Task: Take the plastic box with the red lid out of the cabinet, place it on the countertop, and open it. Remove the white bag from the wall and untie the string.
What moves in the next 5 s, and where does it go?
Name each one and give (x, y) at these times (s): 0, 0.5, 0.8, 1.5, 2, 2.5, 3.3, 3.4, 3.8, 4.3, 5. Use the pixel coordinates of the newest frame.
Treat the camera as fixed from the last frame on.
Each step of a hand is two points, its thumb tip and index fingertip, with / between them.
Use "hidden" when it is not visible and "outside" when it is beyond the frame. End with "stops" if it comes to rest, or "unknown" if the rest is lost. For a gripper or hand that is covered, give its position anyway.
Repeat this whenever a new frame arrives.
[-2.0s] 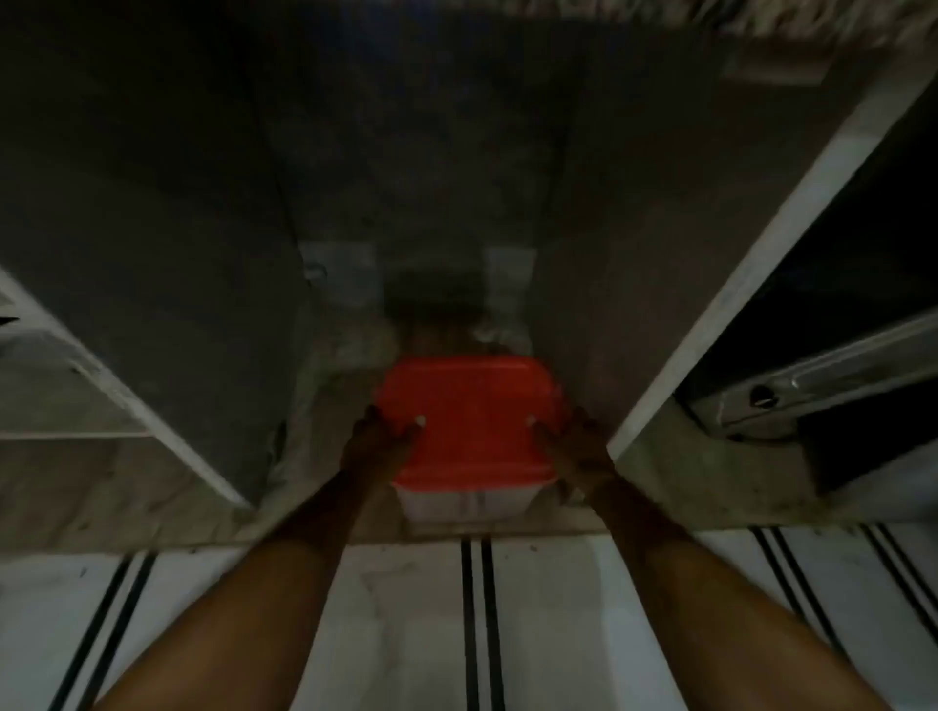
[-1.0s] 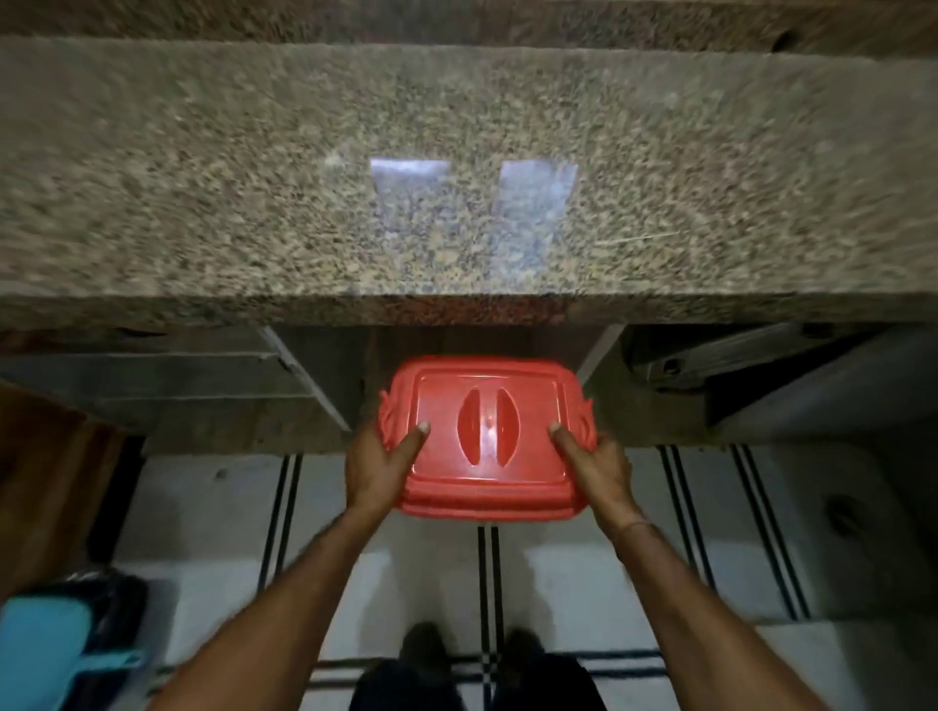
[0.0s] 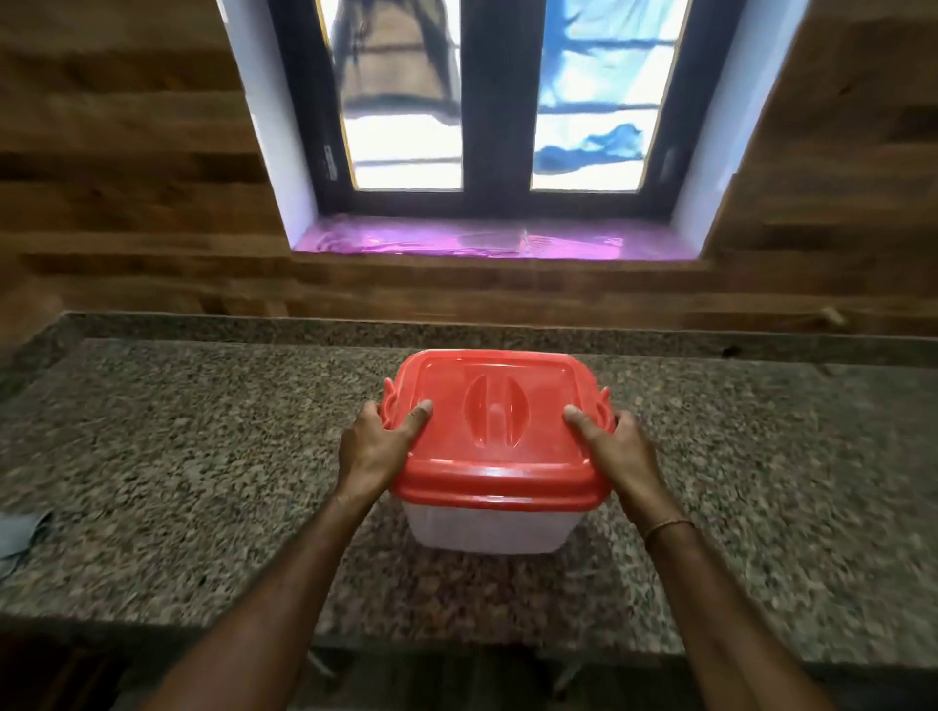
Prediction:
translucent plastic box: (492, 523) (468, 412) stops
red plastic lid: (497, 422) (489, 390) (489, 390) (497, 396) (490, 380) (636, 368) (597, 489) (593, 495) (599, 497) (643, 462) (643, 462)
left hand: (428, 396)/(396, 410) (375, 358)/(398, 390) (391, 342)/(388, 366) (423, 349)/(408, 352) (415, 336)/(380, 330) (529, 310)/(505, 306) (612, 375)/(562, 337) (612, 375)/(563, 336) (616, 382)/(570, 337) (409, 353)/(369, 308) outside
right hand: (568, 403)/(590, 418) (558, 358)/(576, 356) (556, 347)/(560, 370) (580, 353)/(567, 371) (540, 338)/(564, 340) (700, 337)/(722, 339) (692, 454)/(709, 449) (693, 460)/(708, 454) (693, 434)/(713, 428) (487, 300)/(489, 295) outside

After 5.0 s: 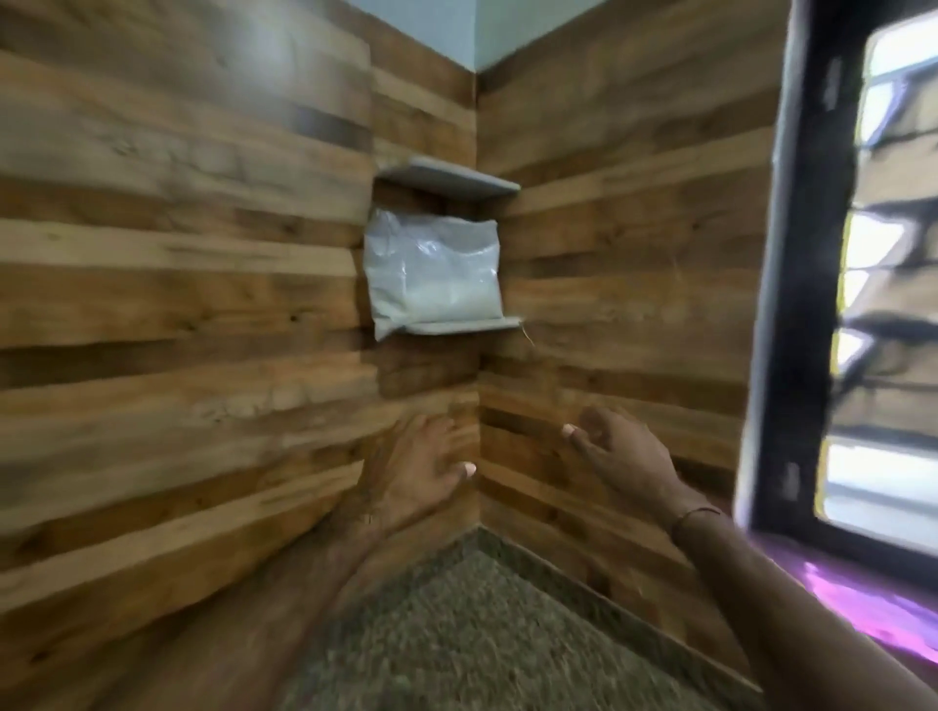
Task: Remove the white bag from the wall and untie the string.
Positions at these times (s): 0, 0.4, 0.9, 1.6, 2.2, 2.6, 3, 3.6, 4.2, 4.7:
white flour bag: (432, 273) (432, 273) (454, 289) (470, 283) (571, 394) (626, 687) outside outside outside outside
left hand: (477, 464)/(455, 420) (416, 290)/(395, 258) (403, 220)/(394, 207) (398, 198)/(393, 194) (502, 297)/(492, 298) (598, 606)/(582, 610) outside outside outside outside
right hand: (566, 428)/(572, 430) (482, 284)/(493, 285) (449, 234)/(453, 208) (474, 220)/(479, 220) (604, 309)/(618, 313) (733, 618)/(758, 633) outside outside outside outside

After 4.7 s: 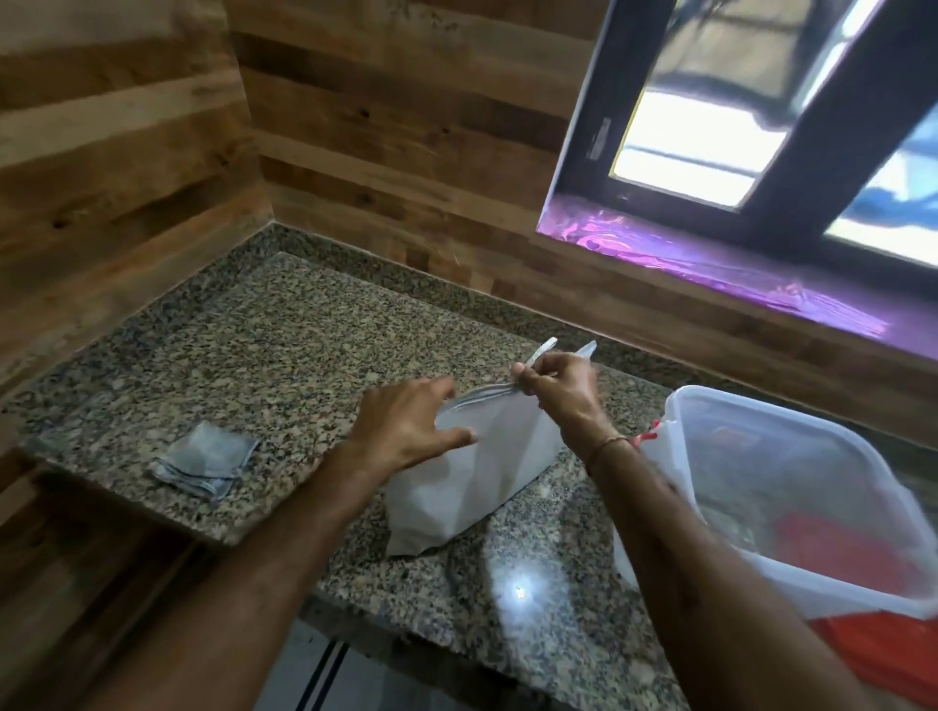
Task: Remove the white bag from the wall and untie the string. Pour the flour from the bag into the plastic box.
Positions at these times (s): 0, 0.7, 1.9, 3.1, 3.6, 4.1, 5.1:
white flour bag: (481, 462) (467, 459) (483, 483) (442, 463) (426, 481) (454, 402) (794, 426)
left hand: (479, 430)/(453, 397) (404, 450)/(394, 428) (373, 475)/(374, 514) (350, 464)/(362, 475) (351, 493)/(355, 476) (361, 412)/(378, 392) (721, 451)/(730, 401)
right hand: (512, 365)/(526, 387) (582, 350)/(591, 372) (573, 398)/(567, 394) (481, 378)/(505, 408) (477, 429)/(495, 439) (548, 363)/(547, 369) (876, 424)/(875, 386)

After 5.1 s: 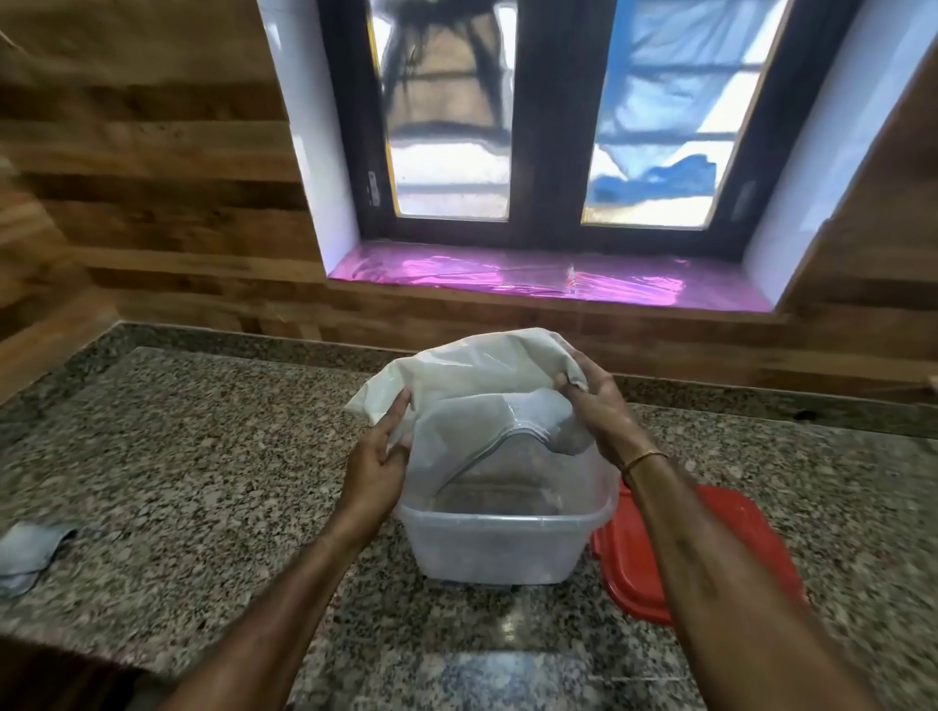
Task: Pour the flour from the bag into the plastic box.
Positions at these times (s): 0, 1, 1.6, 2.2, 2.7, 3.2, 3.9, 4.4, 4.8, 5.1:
white flour bag: (476, 396) (478, 407) (485, 429) (490, 430) (503, 427) (509, 427) (511, 420) (510, 422) (501, 409) (494, 411)
left hand: (408, 433)/(408, 387) (383, 379)/(402, 403) (406, 401)/(399, 410) (383, 419)/(376, 429) (464, 417)/(443, 387) (458, 382)/(442, 397) (516, 354)/(507, 367) (514, 354)/(504, 367) (490, 341)/(486, 361) (488, 344)/(476, 362)
right hand: (550, 376)/(550, 344) (573, 347)/(546, 362) (554, 359)/(566, 372) (580, 357)/(591, 357) (582, 338)/(593, 346) (564, 366)/(574, 362) (555, 320)/(551, 314) (559, 367)/(570, 375) (563, 380)/(593, 383) (536, 411)/(558, 419)

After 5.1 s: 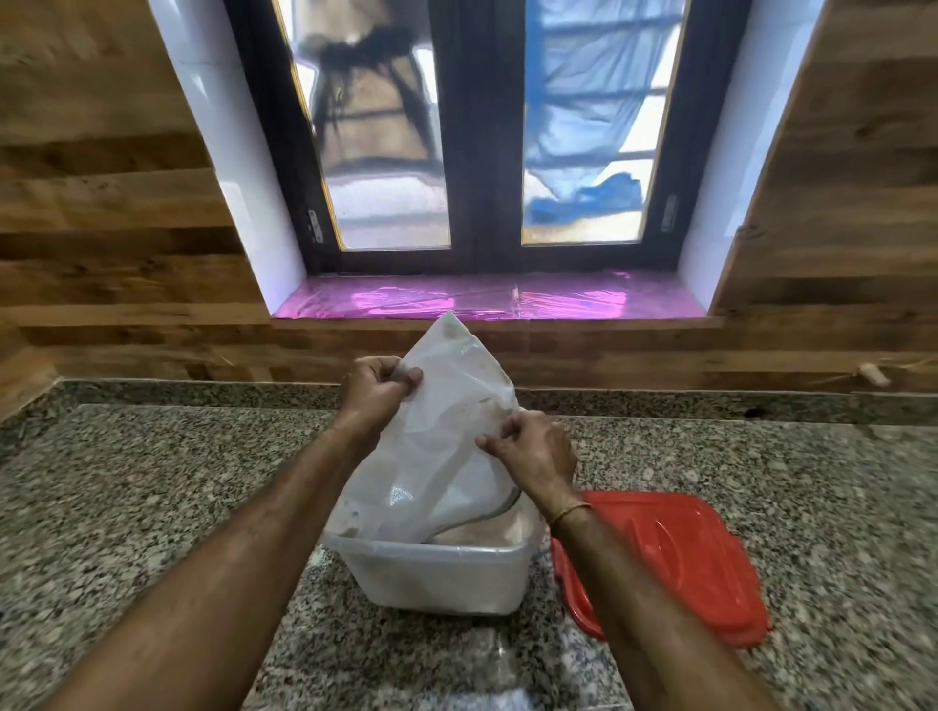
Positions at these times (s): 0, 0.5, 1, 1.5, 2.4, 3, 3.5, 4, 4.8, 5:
white flour bag: (432, 440) (418, 451) (450, 457) (440, 461) (434, 449) (438, 422) (445, 416) stops
left hand: (421, 372)/(412, 392) (392, 372)/(390, 381) (448, 387)/(440, 396) (406, 422)/(388, 427) (374, 365)/(366, 368) (355, 442)/(356, 431) (356, 443)/(346, 442) (377, 444)/(352, 449) (388, 439)/(377, 426) (372, 420)/(354, 440)
right hand: (475, 436)/(499, 441) (481, 485)/(496, 485) (481, 357)/(490, 352) (487, 376)/(494, 347) (394, 372)/(408, 377) (435, 336)/(451, 350) (444, 328)/(458, 344) (442, 337)/(454, 354) (422, 337)/(446, 342) (441, 338)/(463, 343)

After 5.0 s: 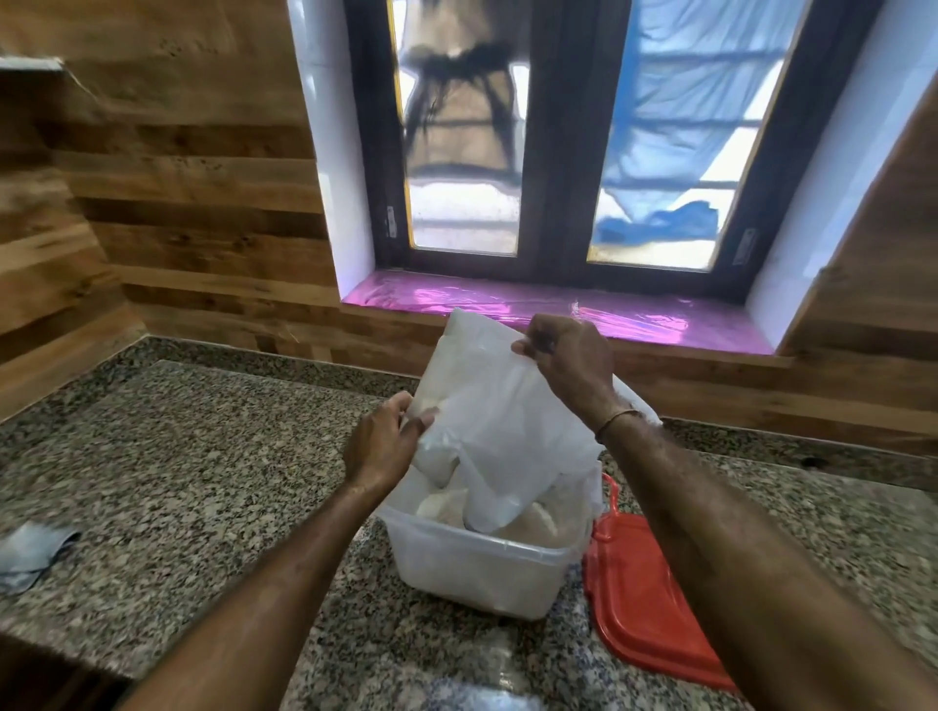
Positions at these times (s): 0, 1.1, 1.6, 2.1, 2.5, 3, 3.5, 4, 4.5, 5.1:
white flour bag: (509, 421) (509, 411) (499, 419) (507, 441) (484, 420) (484, 424) (490, 417) (486, 415) (486, 416) (486, 406)
left hand: (435, 408)/(415, 425) (434, 430)/(412, 432) (397, 461)/(395, 414) (452, 395)/(435, 383) (406, 383)/(404, 384) (392, 393)/(384, 391) (419, 406)/(406, 391) (405, 443)/(398, 427) (406, 430)/(402, 419) (386, 405)/(383, 398)
right hand: (511, 340)/(532, 348) (524, 335)/(545, 344) (527, 338)/(544, 348) (471, 370)/(478, 366) (579, 396)/(580, 376) (566, 426)/(574, 421) (589, 398)/(587, 395) (585, 392)/(581, 382) (571, 434)/(574, 422) (594, 386)/(590, 390)

